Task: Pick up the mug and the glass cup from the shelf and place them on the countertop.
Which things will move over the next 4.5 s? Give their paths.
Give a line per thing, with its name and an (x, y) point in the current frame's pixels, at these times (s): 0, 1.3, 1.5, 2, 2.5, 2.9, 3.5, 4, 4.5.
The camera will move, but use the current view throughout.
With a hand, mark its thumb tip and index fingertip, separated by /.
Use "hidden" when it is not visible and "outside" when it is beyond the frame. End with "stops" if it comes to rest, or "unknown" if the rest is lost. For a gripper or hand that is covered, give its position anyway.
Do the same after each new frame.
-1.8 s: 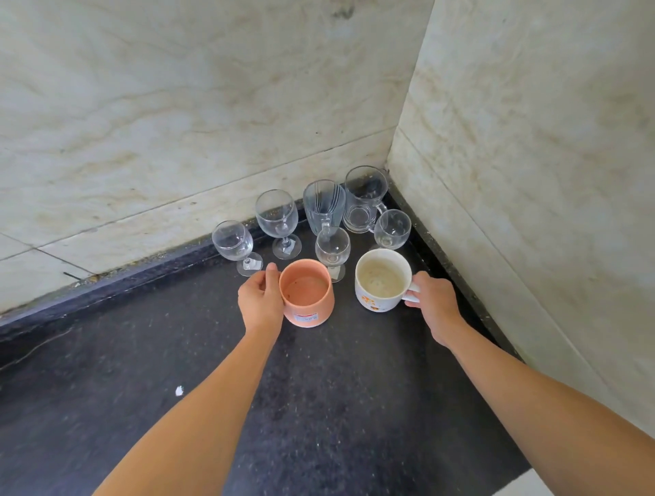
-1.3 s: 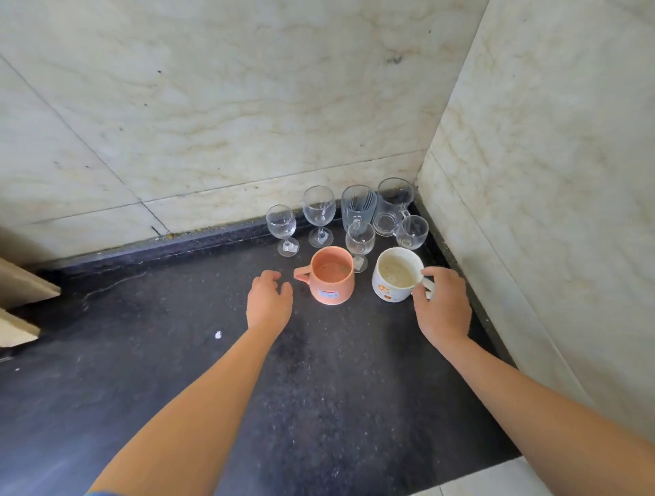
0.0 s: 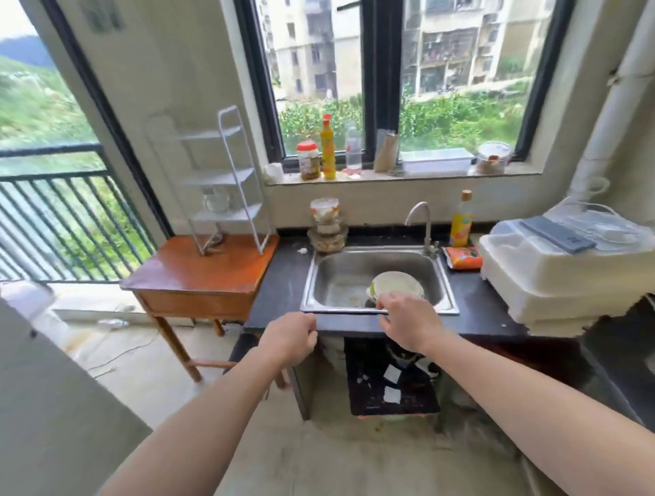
plain white mug: (216, 201) (216, 201) (216, 201) (216, 201) (207, 206) (196, 205) (189, 237) (256, 265) (439, 399)
small stemmed glass: hidden (219, 202) (219, 202) (219, 202) (218, 201) (216, 200) (209, 224) (286, 264) (512, 488)
left hand: (315, 329)/(314, 333) (153, 236)/(155, 241) (169, 226)/(172, 230) (196, 203)/(196, 199) (196, 202)/(199, 207) (188, 206)/(187, 212) (179, 235)/(181, 239) (255, 263)/(248, 262) (431, 380)/(436, 382)
right hand: (379, 311)/(380, 306) (205, 218)/(211, 214) (211, 212)/(219, 206) (229, 195)/(232, 198) (210, 197)/(225, 198) (207, 200)/(219, 195) (201, 230)/(214, 219) (275, 267)/(296, 255) (486, 471)/(547, 476)

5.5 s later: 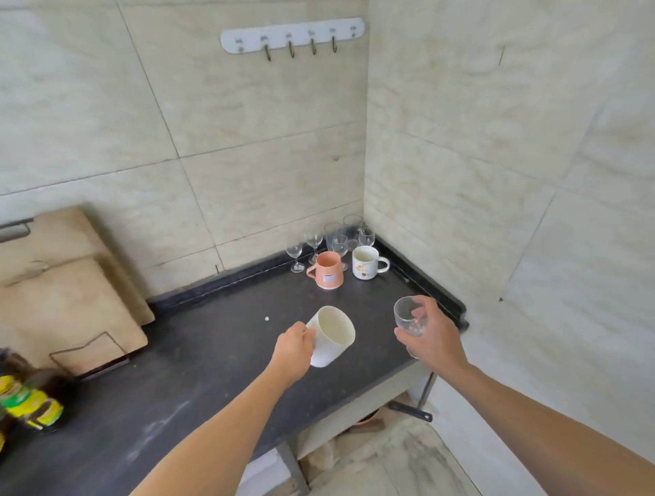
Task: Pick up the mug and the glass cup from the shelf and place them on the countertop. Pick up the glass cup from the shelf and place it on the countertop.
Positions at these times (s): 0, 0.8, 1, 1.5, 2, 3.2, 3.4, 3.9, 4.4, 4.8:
plain white mug: (330, 335) (282, 278) (267, 275) (263, 270) stops
small stemmed glass: (411, 319) (326, 259) (302, 261) (287, 265) stops
left hand: (308, 330)/(308, 345) (272, 287)/(272, 289) (259, 283)/(260, 285) (256, 277)/(259, 282) (242, 294)/(245, 300) unknown
right hand: (395, 330)/(409, 302) (315, 261)/(321, 245) (292, 262)/(299, 248) (279, 267)/(283, 252) (288, 262)/(291, 248) unknown

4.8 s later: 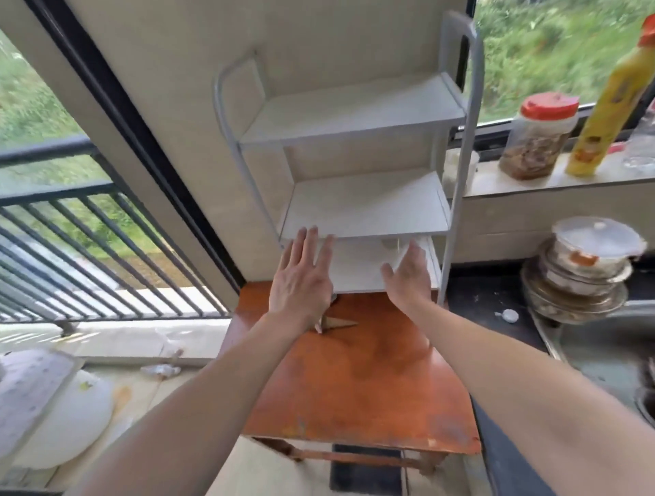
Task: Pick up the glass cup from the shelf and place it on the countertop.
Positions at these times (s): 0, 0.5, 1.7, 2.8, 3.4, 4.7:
patterned glass mug: (396, 248) (396, 243) outside hidden hidden hidden
left hand: (324, 274)/(328, 232) (326, 269)/(331, 230) outside unknown
right hand: (387, 263)/(412, 243) (390, 262)/(391, 254) outside unknown

